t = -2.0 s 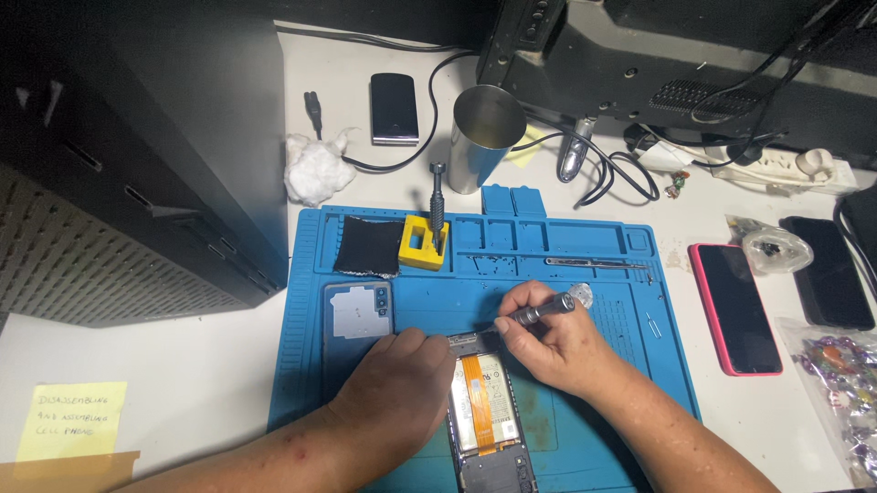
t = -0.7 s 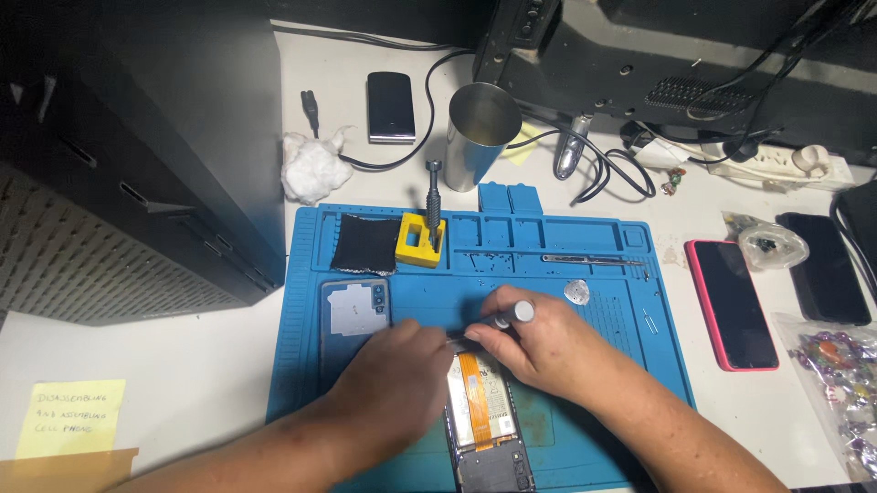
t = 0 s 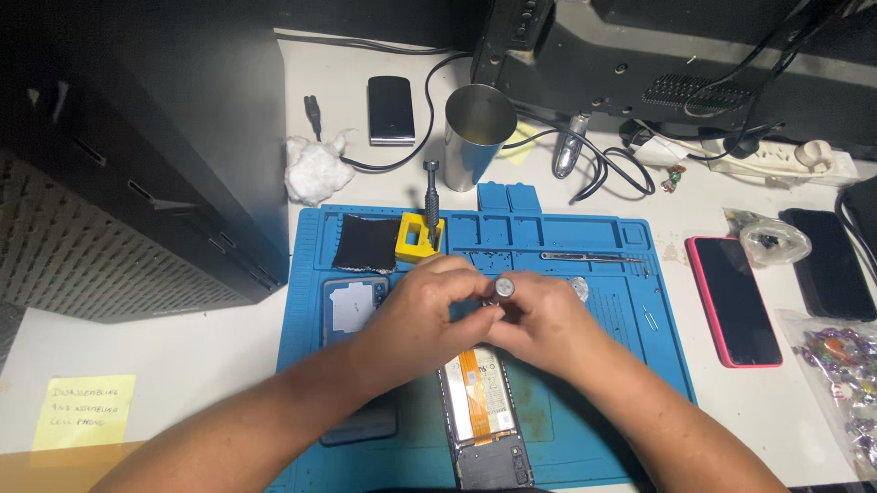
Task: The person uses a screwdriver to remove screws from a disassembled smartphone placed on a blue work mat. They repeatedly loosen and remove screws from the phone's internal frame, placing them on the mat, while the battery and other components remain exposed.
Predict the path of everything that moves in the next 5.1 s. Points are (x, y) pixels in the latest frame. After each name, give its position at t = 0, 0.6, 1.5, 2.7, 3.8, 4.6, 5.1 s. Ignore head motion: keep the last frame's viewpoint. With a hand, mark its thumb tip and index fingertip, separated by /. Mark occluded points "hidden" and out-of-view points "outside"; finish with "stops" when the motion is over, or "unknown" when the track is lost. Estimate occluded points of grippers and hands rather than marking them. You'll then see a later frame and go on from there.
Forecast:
gray metal precision screwdriver with silver cap: (499, 292) (493, 296) (490, 296) (558, 261) (540, 285) (526, 300) (518, 304)
left hand: (495, 309)/(494, 302) (499, 310)/(496, 303) (492, 311)/(500, 309) (463, 359)/(473, 335) (450, 368)/(447, 364) (441, 368)/(432, 368) (439, 367)/(432, 367)
right hand: (480, 316)/(494, 313) (472, 333)/(477, 253) (475, 334)/(481, 260) (526, 267)/(531, 267) (506, 289)/(509, 280) (498, 308)/(496, 304) (490, 314)/(488, 311)

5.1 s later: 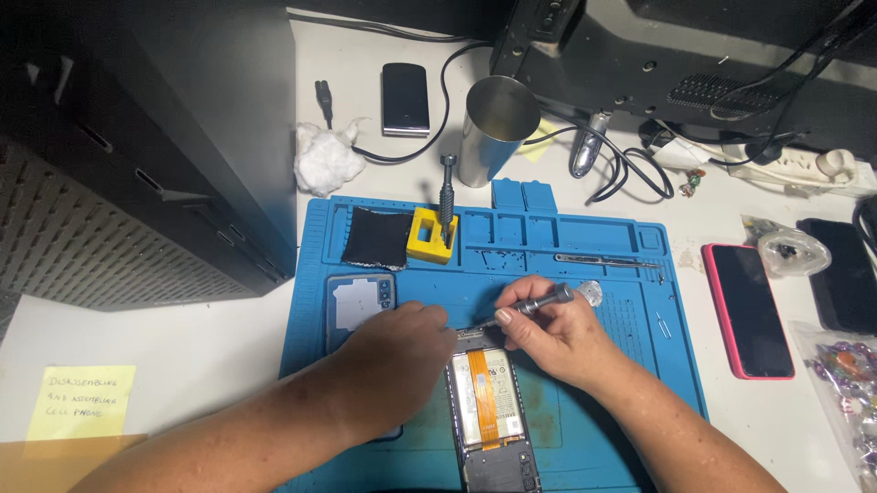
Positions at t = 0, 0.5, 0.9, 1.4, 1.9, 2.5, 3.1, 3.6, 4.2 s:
gray metal precision screwdriver with silver cap: (532, 305) (530, 306) (531, 307) (514, 313) (500, 300) (504, 300) (489, 297) (503, 309) (569, 258)
left hand: (447, 367)/(440, 366) (443, 362)/(442, 364) (448, 369)/(442, 365) (477, 315)/(481, 315) (494, 315)/(504, 304) (490, 308)/(507, 301) (493, 310)/(493, 312) (504, 320)/(516, 308) (456, 340)/(460, 339)
right hand: (503, 315)/(501, 311) (502, 314)/(501, 313) (501, 317)/(500, 314) (479, 329)/(489, 314) (474, 340)/(474, 303) (474, 339)/(482, 325) (472, 333)/(480, 324) (464, 340)/(482, 303) (531, 280)/(531, 271)

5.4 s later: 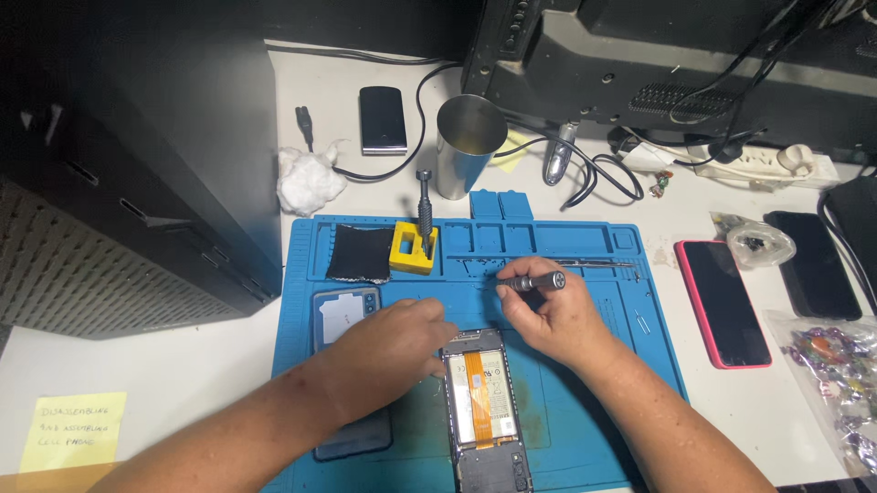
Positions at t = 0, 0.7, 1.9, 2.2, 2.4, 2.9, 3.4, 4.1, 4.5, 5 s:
gray metal precision screwdriver with silver cap: (532, 283) (532, 295) (493, 318) (490, 318) (487, 320) (482, 315) (477, 314) (472, 312) (470, 309) (465, 310)
left hand: (443, 370)/(444, 355) (441, 371)/(432, 353) (429, 358)/(418, 352) (434, 358)/(429, 352) (430, 345)/(420, 357) (422, 335)/(420, 354) (427, 334)/(426, 357) (456, 331)/(464, 310) (462, 328)/(470, 313) (467, 326)/(465, 317)
right hand: (504, 291)/(502, 280) (499, 307)/(495, 298) (466, 331)/(464, 319) (464, 332)/(463, 322) (459, 336)/(460, 324) (452, 332)/(455, 321) (448, 335)/(460, 330) (445, 339)/(459, 323) (455, 342)/(457, 321) (448, 340)/(459, 327)

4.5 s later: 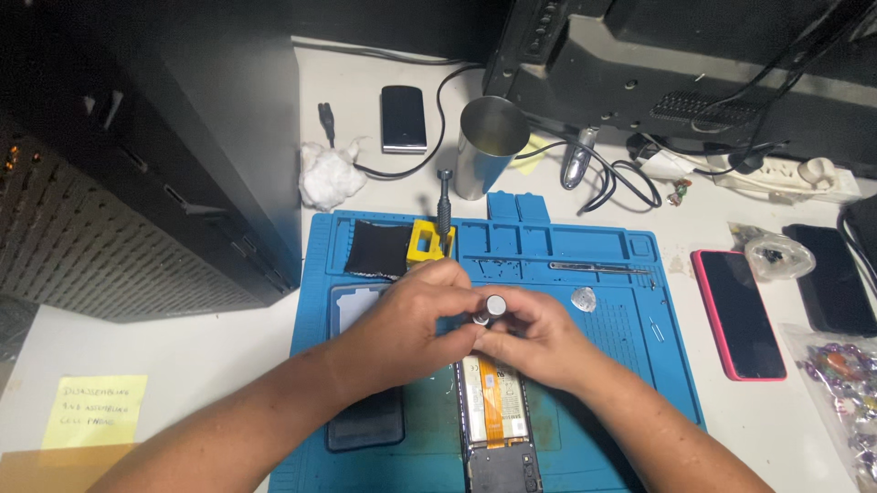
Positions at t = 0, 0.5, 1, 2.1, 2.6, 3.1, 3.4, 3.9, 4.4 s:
gray metal precision screwdriver with silver cap: (488, 311) (482, 312) (479, 310) (476, 310) (484, 312) (487, 318) (546, 274) (562, 271) (555, 281)
left hand: (480, 330)/(488, 315) (485, 327)/(483, 319) (482, 328)/(484, 318) (485, 332)/(487, 312) (480, 328)/(489, 318) (475, 325)/(499, 320) (448, 336)/(456, 346) (455, 370)/(458, 364) (451, 372)/(456, 363)
right hand: (471, 344)/(473, 323) (463, 341)/(475, 328) (461, 339)/(472, 330) (456, 347)/(472, 333) (455, 345)/(473, 334) (463, 348)/(480, 336) (513, 296)/(518, 290) (530, 284)/(533, 279) (524, 294)/(527, 285)

